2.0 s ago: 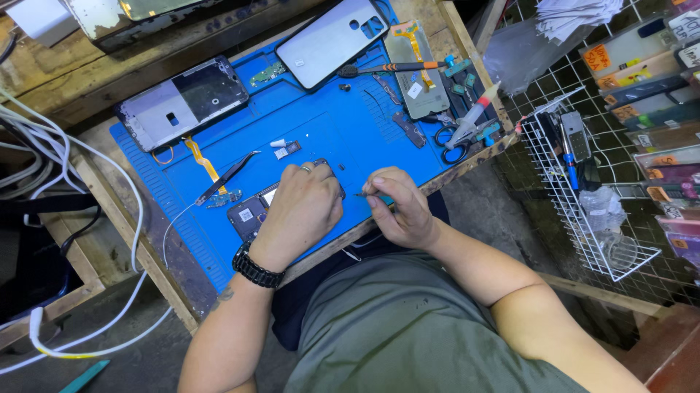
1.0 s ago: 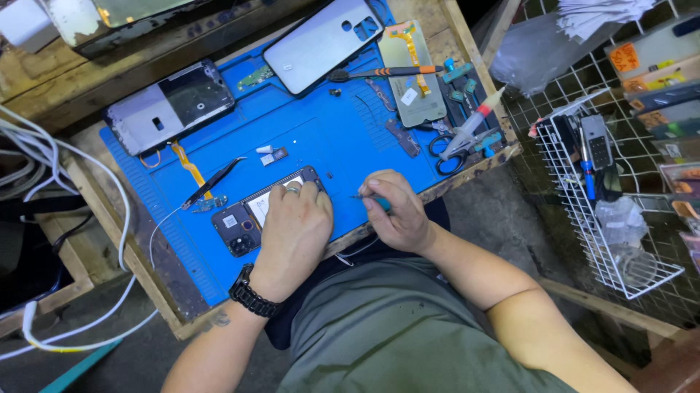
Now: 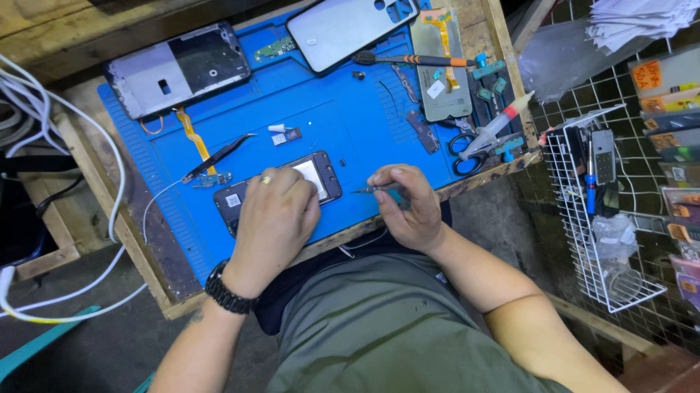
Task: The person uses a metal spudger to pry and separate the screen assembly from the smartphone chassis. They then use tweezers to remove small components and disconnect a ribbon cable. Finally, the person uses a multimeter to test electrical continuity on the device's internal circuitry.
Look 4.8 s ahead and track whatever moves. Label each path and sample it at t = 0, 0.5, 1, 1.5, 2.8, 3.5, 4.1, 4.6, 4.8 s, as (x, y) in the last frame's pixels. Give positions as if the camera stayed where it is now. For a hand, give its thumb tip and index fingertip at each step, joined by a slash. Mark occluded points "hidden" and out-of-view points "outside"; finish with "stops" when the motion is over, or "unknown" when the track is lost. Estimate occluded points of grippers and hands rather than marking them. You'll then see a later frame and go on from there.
slim silver metal spudger: (377, 188) (372, 194) (372, 195) (361, 197) hidden (359, 196) (364, 198) (381, 180) hidden
right hand: (378, 192)/(395, 168) (368, 201)/(382, 180) (369, 200)/(382, 183) (359, 212)/(361, 198) (357, 206)/(351, 195) (367, 198)/(366, 185) (363, 200)/(370, 184) (377, 182)/(367, 160) (361, 191)/(342, 166)

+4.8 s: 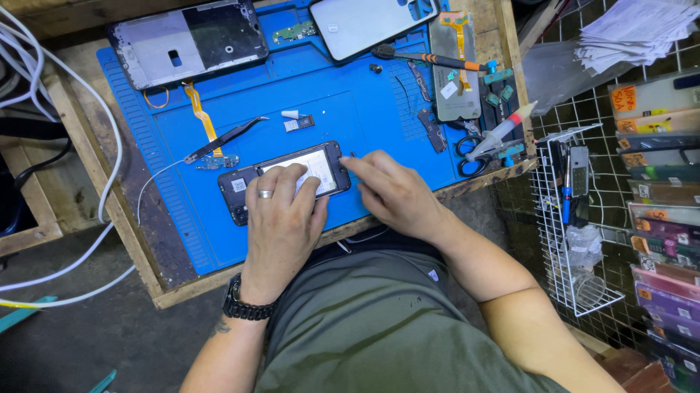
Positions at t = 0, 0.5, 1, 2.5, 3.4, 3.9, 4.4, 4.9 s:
right hand: (362, 187)/(347, 160) (356, 197)/(332, 171) (352, 198)/(334, 172) (348, 198)/(330, 178) (344, 201)/(336, 189) (351, 188)/(338, 172) (393, 184)/(400, 170) (377, 190)/(384, 176)

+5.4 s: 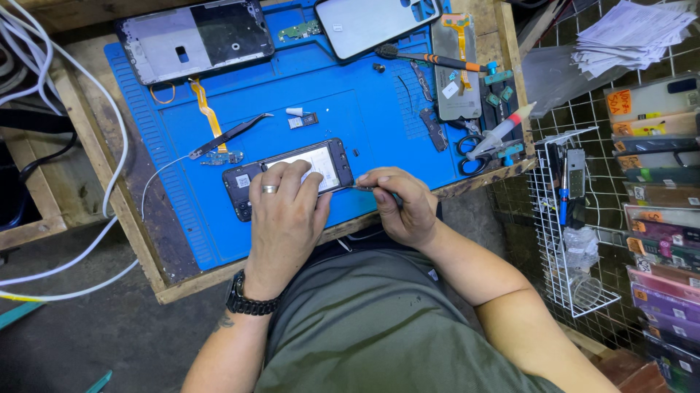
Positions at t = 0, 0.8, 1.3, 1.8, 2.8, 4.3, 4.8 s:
slim silver metal spudger: (374, 188) (367, 190) (388, 156) (414, 127) hidden (385, 145) (405, 161)
black curved tweezers: (229, 135) (229, 135) (229, 135) (229, 135) hidden (261, 114) (371, 175)
left hand: (330, 197)/(318, 175) (329, 197)/(318, 174) (331, 193)/(319, 171) (331, 143)/(320, 141) (327, 202)/(309, 156) (251, 127)/(254, 121) (365, 184)/(363, 166)
right hand: (375, 190)/(381, 179) (364, 192)/(370, 179) (383, 164)/(411, 132) (389, 138)/(408, 99) (350, 165)/(334, 138) (385, 139)/(382, 123) (363, 186)/(358, 149)

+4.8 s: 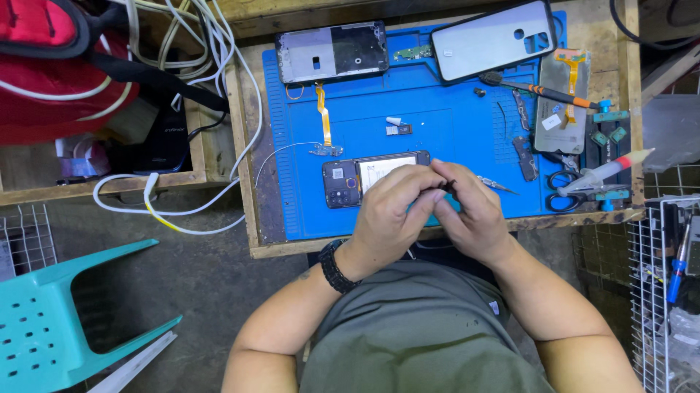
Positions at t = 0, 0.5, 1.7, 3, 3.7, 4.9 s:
opened smartphone with white battery: (376, 179) (378, 180) (363, 181) (363, 178) (361, 179) (374, 179)
black curved tweezers: (445, 186) (455, 191) (443, 202) (439, 203) (434, 203) (441, 207)
left hand: (437, 194)/(439, 177) (400, 202)/(395, 176) (397, 207)/(393, 170) (399, 204)/(392, 171) (397, 203)/(391, 171) (178, 149)/(144, 123)
right hand: (434, 200)/(438, 163) (454, 197)/(450, 177) (438, 211)/(437, 198) (435, 210)/(433, 198) (431, 210)/(433, 199) (440, 210)/(442, 198)

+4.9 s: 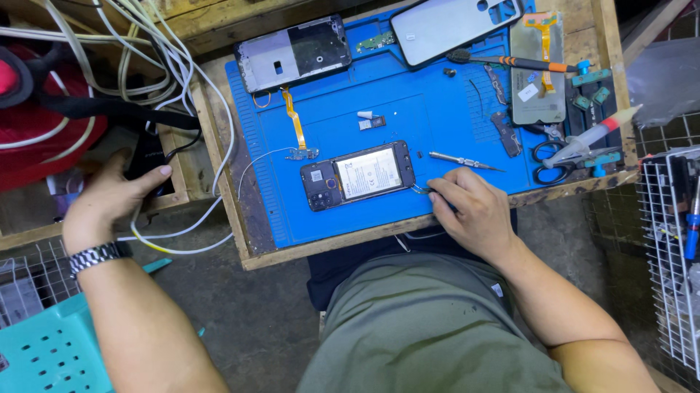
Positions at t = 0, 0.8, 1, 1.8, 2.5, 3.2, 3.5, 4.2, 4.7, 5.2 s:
black Infinix smartphone: (150, 162) (149, 158) (138, 156) (162, 211) (164, 206) (135, 196) (131, 176) (150, 159) (151, 158) (150, 150)
white charging cable with yellow tape: (156, 247) (162, 241) (157, 241) (228, 265) (235, 260) (192, 291) (139, 279) (165, 235) (164, 215) (164, 215)
left hand: (168, 171)/(134, 150) (129, 153)/(123, 154) (110, 155)/(110, 152) (154, 235)/(153, 223) (159, 234)/(154, 222) (105, 210)/(115, 202) (97, 171)/(93, 159) (135, 158)/(134, 152) (136, 151)/(135, 146) (135, 141)/(126, 134)

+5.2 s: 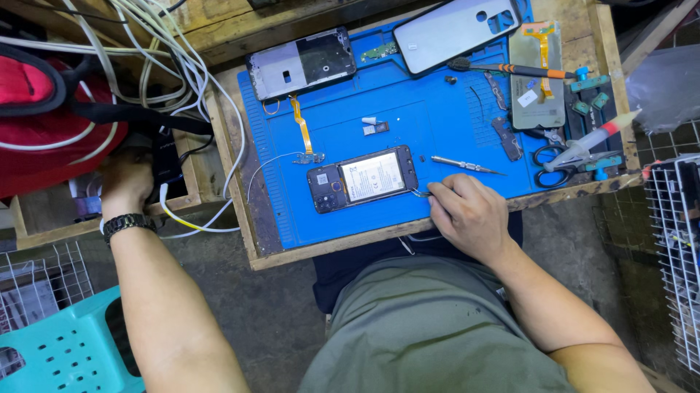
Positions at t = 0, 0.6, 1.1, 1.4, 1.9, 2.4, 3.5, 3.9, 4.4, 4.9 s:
opened smartphone with white battery: (362, 179) (362, 179) (362, 179) (359, 176) (356, 178) (356, 189) (358, 191) stops
black curved tweezers: (430, 195) (425, 198) (426, 195) (430, 195) (434, 191) (429, 186) (423, 173) (421, 168) hidden hidden
left hand: (151, 147)/(143, 141) (154, 160)/(141, 153) (155, 204)/(136, 196) (341, 203)/(328, 173) (384, 209)/(376, 165) (384, 215)/(381, 174) (384, 217)/(388, 181) (385, 215)/(400, 185) (382, 218)/(409, 192) (378, 217)/(409, 198)
right hand: (430, 200)/(431, 188) (427, 204)/(426, 190) (428, 202)/(426, 187) (431, 201)/(429, 188) (436, 196)/(433, 181) (437, 192)/(428, 176) (424, 183)/(433, 180) (430, 178)/(422, 181) (432, 190)/(439, 186) (434, 200)/(438, 192)

